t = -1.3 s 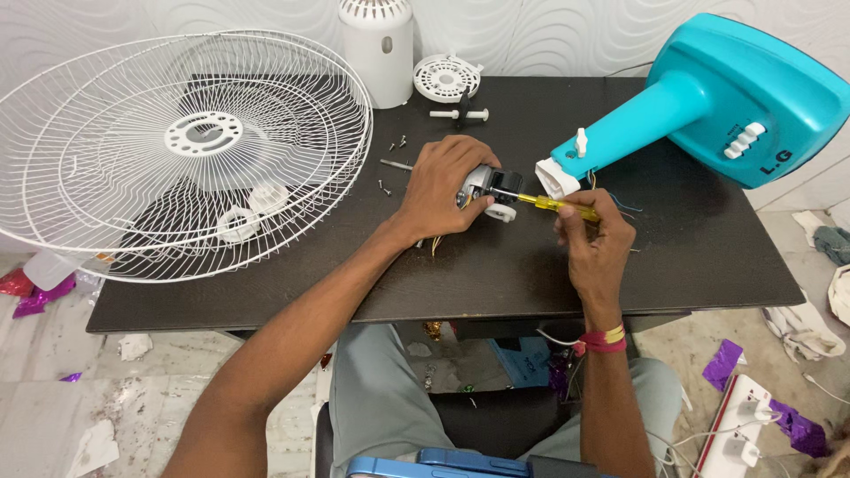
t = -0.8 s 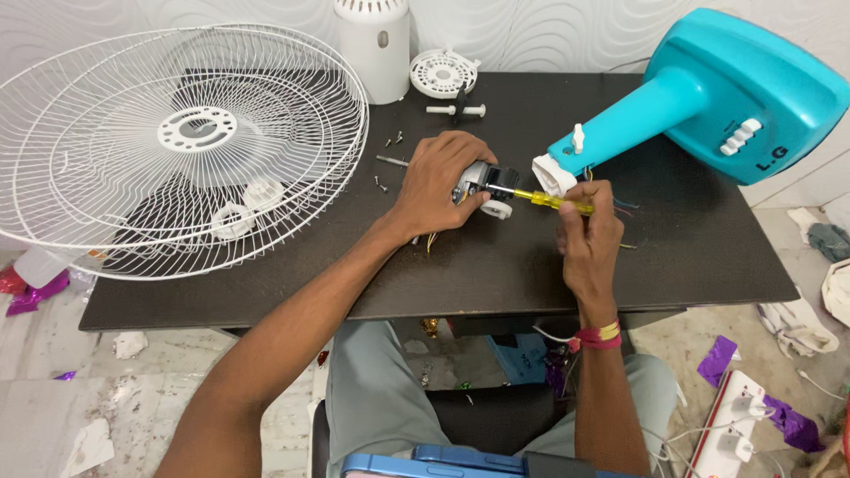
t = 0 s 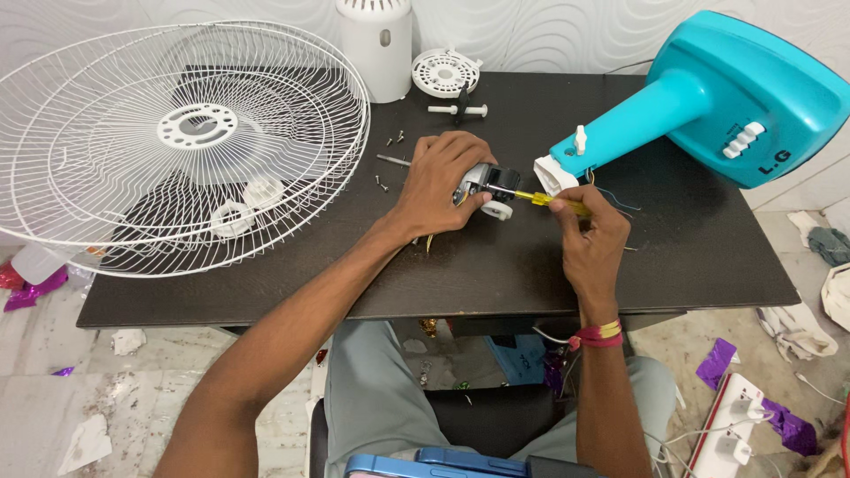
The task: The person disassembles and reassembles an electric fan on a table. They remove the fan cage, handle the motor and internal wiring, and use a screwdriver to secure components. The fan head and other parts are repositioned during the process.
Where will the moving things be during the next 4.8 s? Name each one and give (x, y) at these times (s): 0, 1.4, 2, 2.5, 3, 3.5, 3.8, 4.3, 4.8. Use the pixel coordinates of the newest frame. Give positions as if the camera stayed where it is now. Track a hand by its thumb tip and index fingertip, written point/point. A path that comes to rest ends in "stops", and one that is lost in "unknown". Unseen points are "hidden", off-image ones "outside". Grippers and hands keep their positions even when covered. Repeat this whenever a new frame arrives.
grey metal fan motor with black gearbox: (478, 183) (476, 187) (480, 188) (490, 186) (497, 181) (497, 170) (497, 170) (509, 187) (492, 190)
yellow-handled screwdriver: (542, 199) (524, 216) (528, 218) (590, 208) (550, 209) (555, 199) (554, 197) (584, 186) (560, 205)
left hand: (490, 201)/(489, 166) (490, 208)/(494, 177) (493, 210)/(497, 176) (496, 216)/(506, 176) (505, 214)/(509, 149) (429, 140)/(456, 125) (475, 206)/(476, 131) (501, 207)/(490, 134) (490, 164)/(472, 146)
right hand: (552, 198)/(556, 202) (538, 215)/(544, 244) (540, 212)/(548, 249) (567, 217)/(578, 228) (518, 224)/(535, 187) (532, 202)/(544, 207) (531, 199)/(546, 204) (572, 185)/(562, 209) (533, 216)/(531, 216)

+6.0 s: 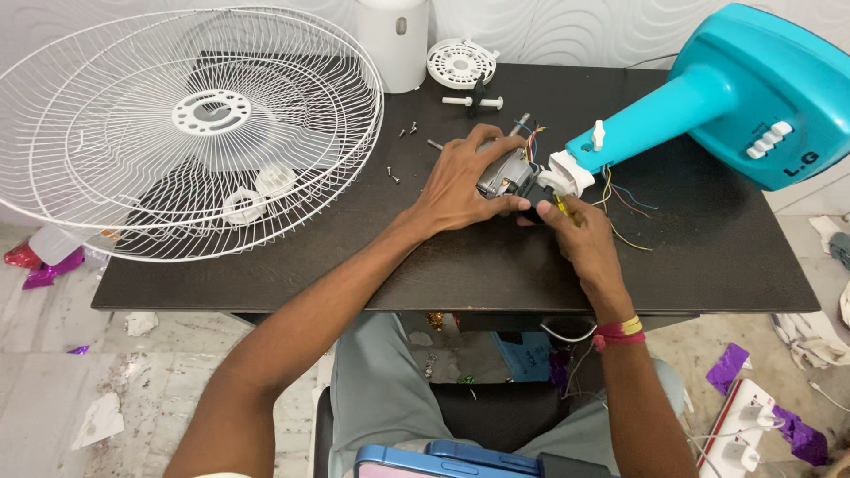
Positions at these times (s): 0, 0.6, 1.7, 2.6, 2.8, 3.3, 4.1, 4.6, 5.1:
grey metal fan motor with black gearbox: (509, 175) (507, 176) (476, 164) (463, 160) (469, 164) (478, 174) (493, 182) (501, 176) (506, 177)
yellow-handled screwdriver: (560, 206) (557, 204) (542, 209) (532, 207) (533, 212) (537, 228) (572, 226) (580, 166) (548, 162)
left hand: (528, 210)/(521, 145) (526, 200)/(517, 146) (479, 165)/(479, 132) (449, 147)/(477, 120) (455, 155)/(481, 125) (472, 177)/(488, 138) (496, 194)/(502, 147) (517, 197)/(508, 147) (518, 196)/(497, 143)
right hand: (541, 203)/(539, 213) (536, 193)/(535, 220) (550, 214)/(545, 203) (537, 221)/(546, 203) (541, 226)/(547, 211) (544, 239)/(548, 224) (582, 228)/(582, 225) (566, 167)/(585, 159) (548, 165)/(564, 167)

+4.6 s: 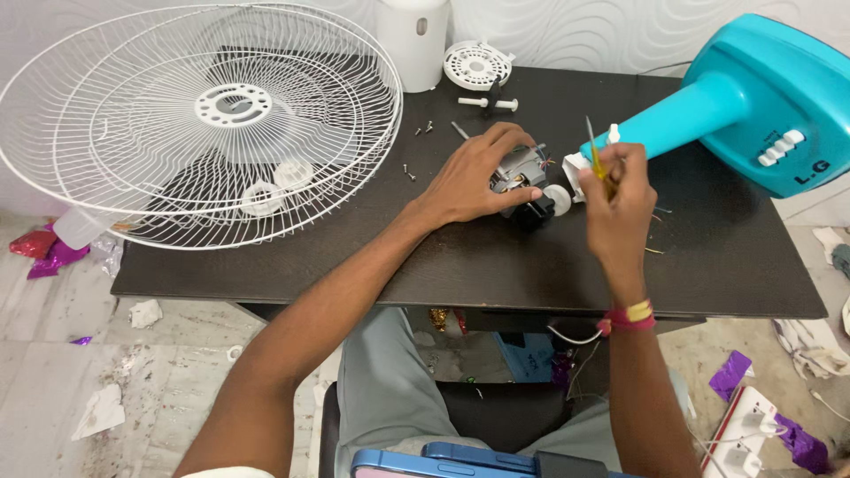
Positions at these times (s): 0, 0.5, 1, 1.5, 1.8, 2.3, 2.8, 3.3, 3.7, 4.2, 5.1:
yellow-handled screwdriver: (599, 167) (565, 164) (568, 247) stops
small metal screw: (429, 126) (429, 126) (429, 126) (429, 126) (429, 126) (418, 130) (421, 135) (503, 78) (546, 200) (531, 201) hidden
left hand: (537, 197)/(528, 148) (538, 196)/(518, 144) (533, 195)/(521, 140) (526, 195)/(525, 151) (528, 196)/(526, 145) (528, 193)/(523, 139) (529, 198)/(525, 145) (523, 204)/(538, 149) (521, 194)/(543, 159) (517, 195)/(542, 159) (524, 219)/(540, 149)
right hand: (584, 169)/(604, 162) (566, 167)/(581, 169) (560, 137)/(563, 135) (468, 105)/(456, 98) (451, 108)/(430, 105) (422, 129)/(409, 116) (425, 131)/(424, 128) (505, 73)/(512, 65) (551, 202)/(558, 190) (532, 201)/(543, 192) (541, 194)/(551, 191)

